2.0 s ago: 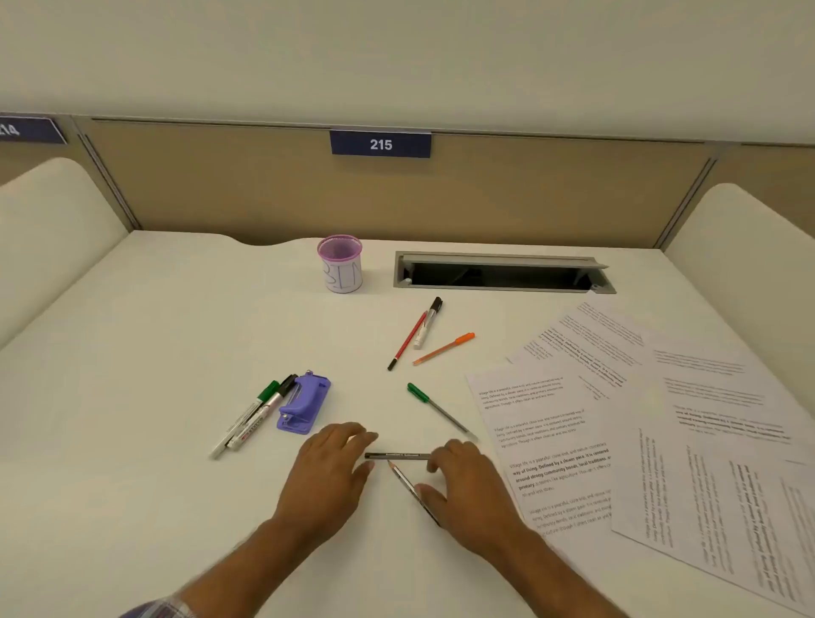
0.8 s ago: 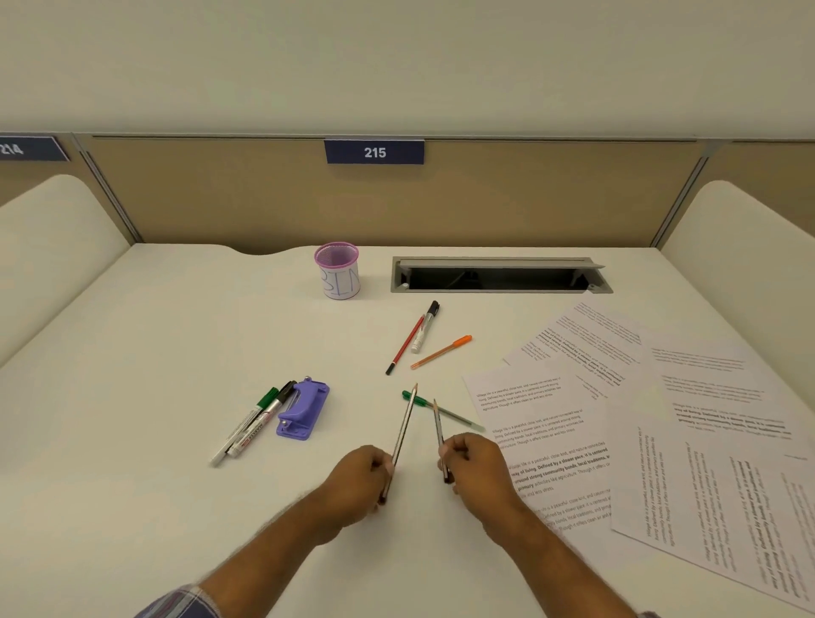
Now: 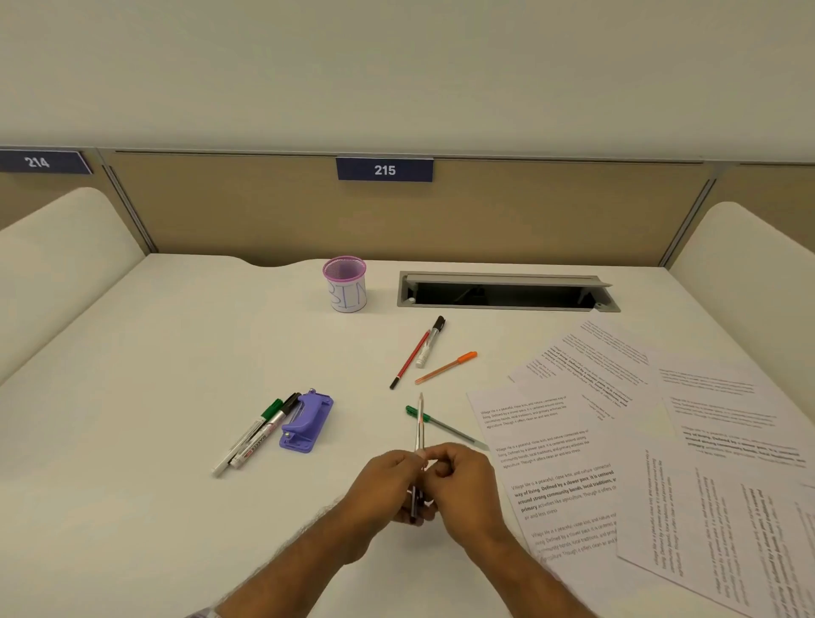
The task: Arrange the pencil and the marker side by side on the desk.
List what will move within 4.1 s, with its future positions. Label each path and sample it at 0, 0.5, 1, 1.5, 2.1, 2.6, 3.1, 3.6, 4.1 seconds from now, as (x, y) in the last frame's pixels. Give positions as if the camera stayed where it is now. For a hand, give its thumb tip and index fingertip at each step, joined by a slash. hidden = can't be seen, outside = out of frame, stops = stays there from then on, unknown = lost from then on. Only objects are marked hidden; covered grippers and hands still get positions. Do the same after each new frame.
long dark pencil: (419, 454) (410, 434) (329, 402) (311, 395) (323, 397) (237, 381) (179, 409) stops
short silver pencil: (416, 474) (405, 450) hidden hidden (320, 424) (235, 430) (159, 436) (164, 422) (168, 420)
red pencil: (410, 358) (410, 358) (410, 358) (394, 385) (335, 404) (248, 382) (185, 407) stops
left hand: (419, 452)/(431, 472) (405, 457)/(424, 454) (329, 406)/(343, 421) (313, 407)/(314, 424) (311, 416)/(323, 430) (239, 391)/(255, 399) (177, 417)/(179, 423) (178, 404)/(170, 397) (159, 457)/(178, 406)
right hand: (424, 470)/(418, 461) (425, 460)/(426, 451) (379, 403)/(393, 375) (355, 433)/(376, 424) (332, 445)/(337, 414) (240, 420)/(228, 397) (173, 426)/(195, 405) (176, 428)/(178, 412) (184, 424)/(178, 413)

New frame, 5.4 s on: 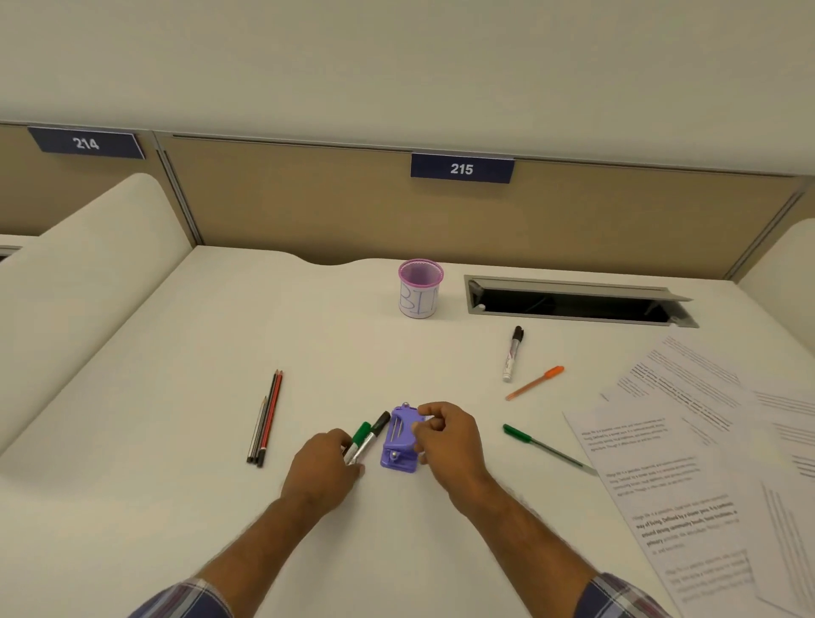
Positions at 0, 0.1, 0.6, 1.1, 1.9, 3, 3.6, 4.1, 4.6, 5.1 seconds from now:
green-capped white marker: (353, 449) (353, 451) (340, 446) (343, 435) (344, 425) (284, 425) (235, 413) (249, 421) (252, 422) (255, 408)
black-capped white marker: (365, 443) (364, 442) (370, 455) (357, 429) (355, 406) (299, 406) (300, 424) (296, 421) (288, 419) (289, 411)
black-capped white marker: (513, 353) (513, 353) (513, 353) (515, 343) (405, 373) (319, 400) (310, 415) (305, 413) (277, 425) (277, 417)
left hand: (361, 463)/(350, 446) (361, 461)/(349, 454) (356, 442)/(347, 460) (349, 434)/(348, 448) (351, 426)/(357, 412) (295, 413)/(315, 400) (244, 408)/(235, 397) (259, 444)/(250, 402) (255, 474)/(253, 411) (258, 458)/(258, 398)
right hand: (423, 430)/(416, 417) (426, 432)/(422, 421) (466, 411)/(465, 406) (493, 361)/(493, 350) (404, 407)/(407, 367) (306, 417)/(300, 405) (295, 429)/(301, 422) (296, 435)/(303, 409) (267, 457)/(277, 421) (259, 454)/(278, 404)

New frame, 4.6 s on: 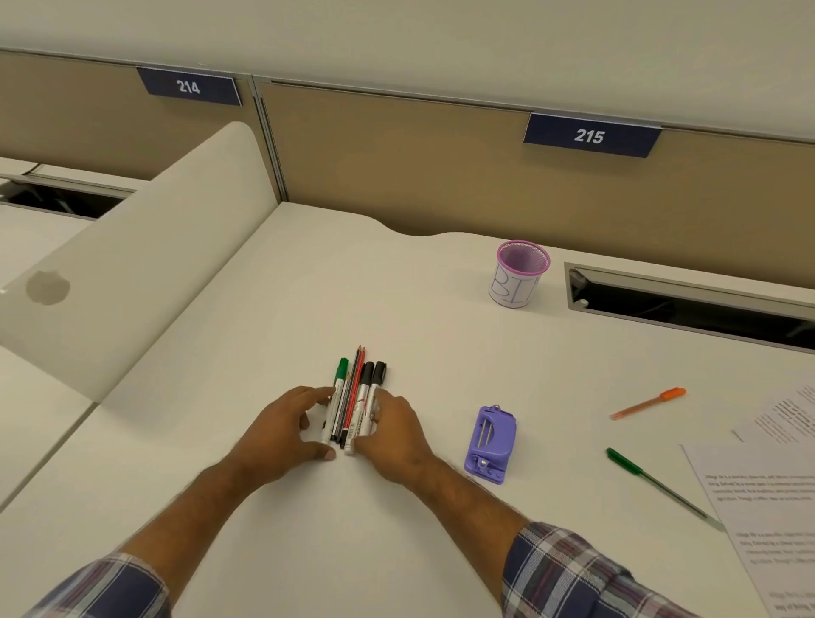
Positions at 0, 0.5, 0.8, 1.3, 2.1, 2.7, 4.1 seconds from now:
green-capped white marker: (335, 400) (338, 386) stops
green ballpoint pen: (665, 489) (665, 489) (665, 489) (665, 489) (665, 489) (661, 488) (620, 389)
orange ballpoint pen: (648, 403) (648, 403) (648, 403) (648, 403) (648, 403) (648, 403) (618, 372)
left hand: (335, 455)/(336, 388) (338, 438)/(341, 375) (333, 437)/(336, 371) (334, 433)/(332, 377) (435, 453)/(416, 410) (464, 455)/(453, 409) (467, 437)/(455, 391)
right hand: (349, 440)/(359, 403) (340, 435)/(361, 385) (338, 428)/(364, 382) (333, 433)/(362, 388) (468, 438)/(473, 413) (645, 472)/(641, 461) (607, 386)/(613, 397)

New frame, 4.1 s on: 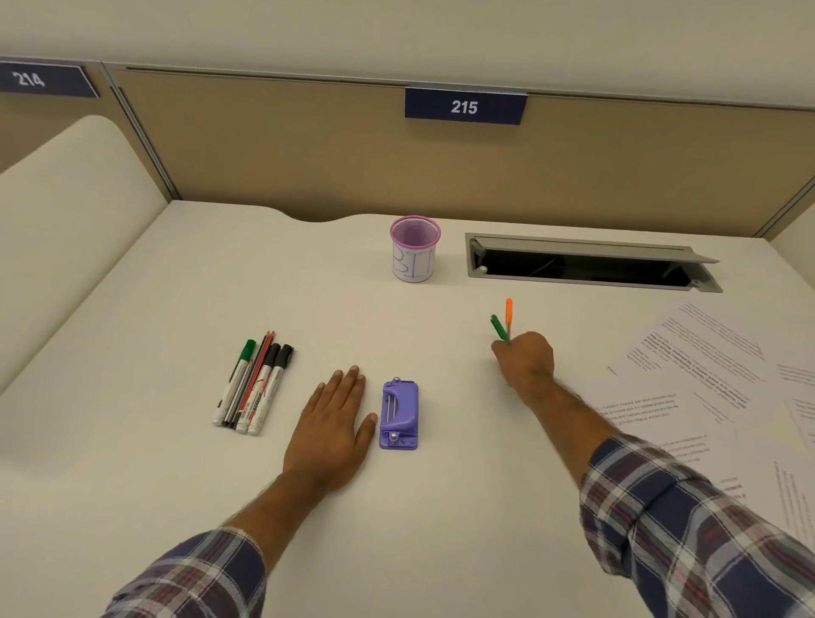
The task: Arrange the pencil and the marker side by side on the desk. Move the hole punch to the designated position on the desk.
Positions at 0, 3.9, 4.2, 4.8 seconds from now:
green ballpoint pen: (509, 344) (289, 403) (288, 391) (288, 391)
orange ballpoint pen: (508, 329) (284, 393) stops
right hand: (498, 343)/(505, 353) (302, 357)/(303, 347) (358, 348)/(356, 330) (386, 417)/(408, 402)

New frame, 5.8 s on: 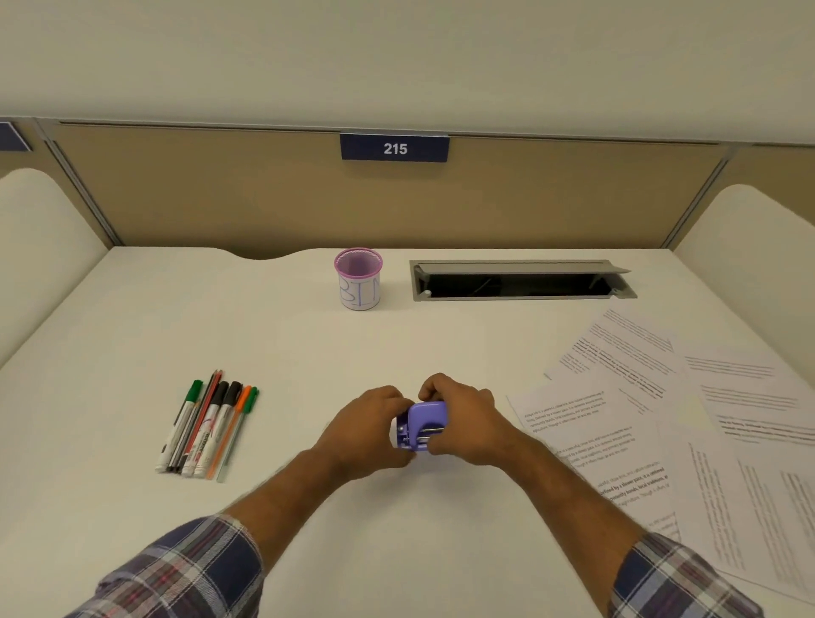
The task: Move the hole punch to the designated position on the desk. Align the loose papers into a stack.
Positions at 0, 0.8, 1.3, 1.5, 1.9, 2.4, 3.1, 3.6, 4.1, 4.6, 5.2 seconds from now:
purple hole punch: (423, 426) (493, 336) (483, 306) (477, 304) (468, 303) stops
printed paper sheet: (758, 516) (758, 516) (758, 516) (758, 516) (758, 516) (758, 516) (758, 516) (731, 527) (669, 509) (643, 504) (629, 505)
printed paper sheet: (599, 465) (599, 465) (599, 465) (599, 465) (599, 465) (599, 465) (599, 465) (622, 475) (645, 461) (663, 465) (727, 460)
printed paper sheet: (751, 401) (751, 401) (751, 401) (751, 401) (751, 401) (751, 401) (751, 401) (751, 401) (722, 407) (736, 404) outside
left hand: (417, 448)/(418, 416) (465, 363)/(458, 333) (462, 334)/(456, 311) (460, 327)/(445, 305) (446, 318)/(434, 307) (460, 324)/(438, 312) (573, 457)/(534, 421) (599, 500)/(551, 441) (631, 502)/(598, 467) (659, 524)/(584, 475) (652, 522)/(587, 460)
right hand: (427, 446)/(422, 404) (498, 352)/(499, 338) (486, 329)/(489, 313) (479, 326)/(487, 304) (476, 326)/(486, 306) (486, 329)/(499, 307) (635, 436)/(632, 407) (740, 532)/(706, 450) (647, 478)/(653, 433) (634, 476)/(639, 427) (649, 471)/(645, 404)

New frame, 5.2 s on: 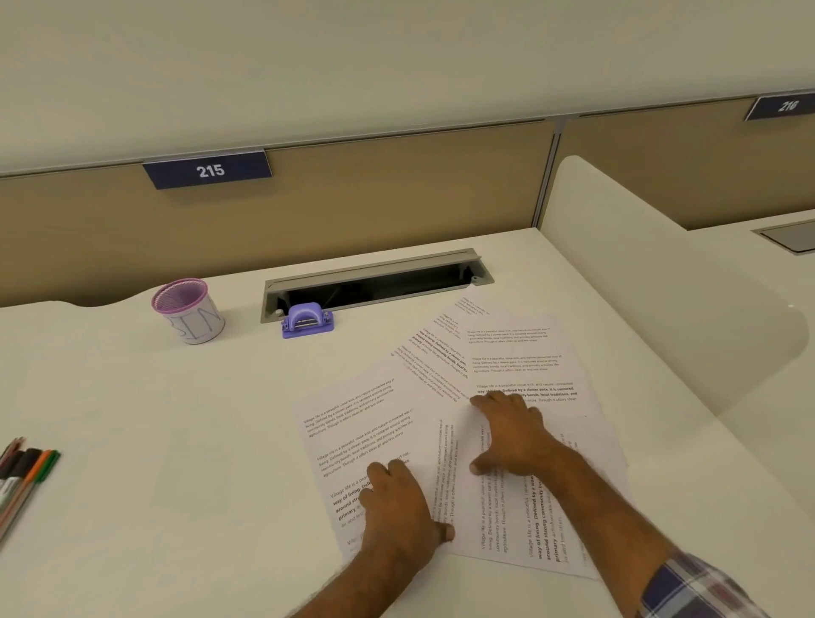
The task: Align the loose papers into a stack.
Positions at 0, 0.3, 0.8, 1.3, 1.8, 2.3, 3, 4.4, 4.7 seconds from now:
printed paper sheet: (522, 491) (522, 502) (441, 466) (396, 480) (387, 479) (384, 424) (504, 389) (451, 381) (459, 379)
printed paper sheet: (376, 469) (355, 456) (355, 456) (317, 480) (373, 471) (375, 407) (498, 358) hidden hidden
printed paper sheet: (439, 347) (439, 347) (439, 347) (439, 347) (439, 347) (439, 347) (428, 349) (401, 418) (365, 397)
printed paper sheet: (525, 376) (525, 376) (525, 376) (525, 376) (525, 376) (525, 376) hidden (413, 439) (381, 425)
left hand: (456, 522)/(402, 466) (426, 471)/(417, 436) (393, 414)/(366, 408) (358, 464)/(329, 439) (330, 443)/(299, 422) (333, 379)/(331, 367) (433, 426)/(423, 385) (387, 412)/(377, 401) (350, 428)/(343, 410)
right hand: (467, 465)/(473, 394) (469, 460)/(475, 398) (471, 386)/(472, 383) (414, 446)/(428, 413) (409, 447)/(432, 411) (428, 401)/(422, 385) (543, 381)/(543, 363) (466, 397)/(460, 386) (484, 391)/(474, 378)

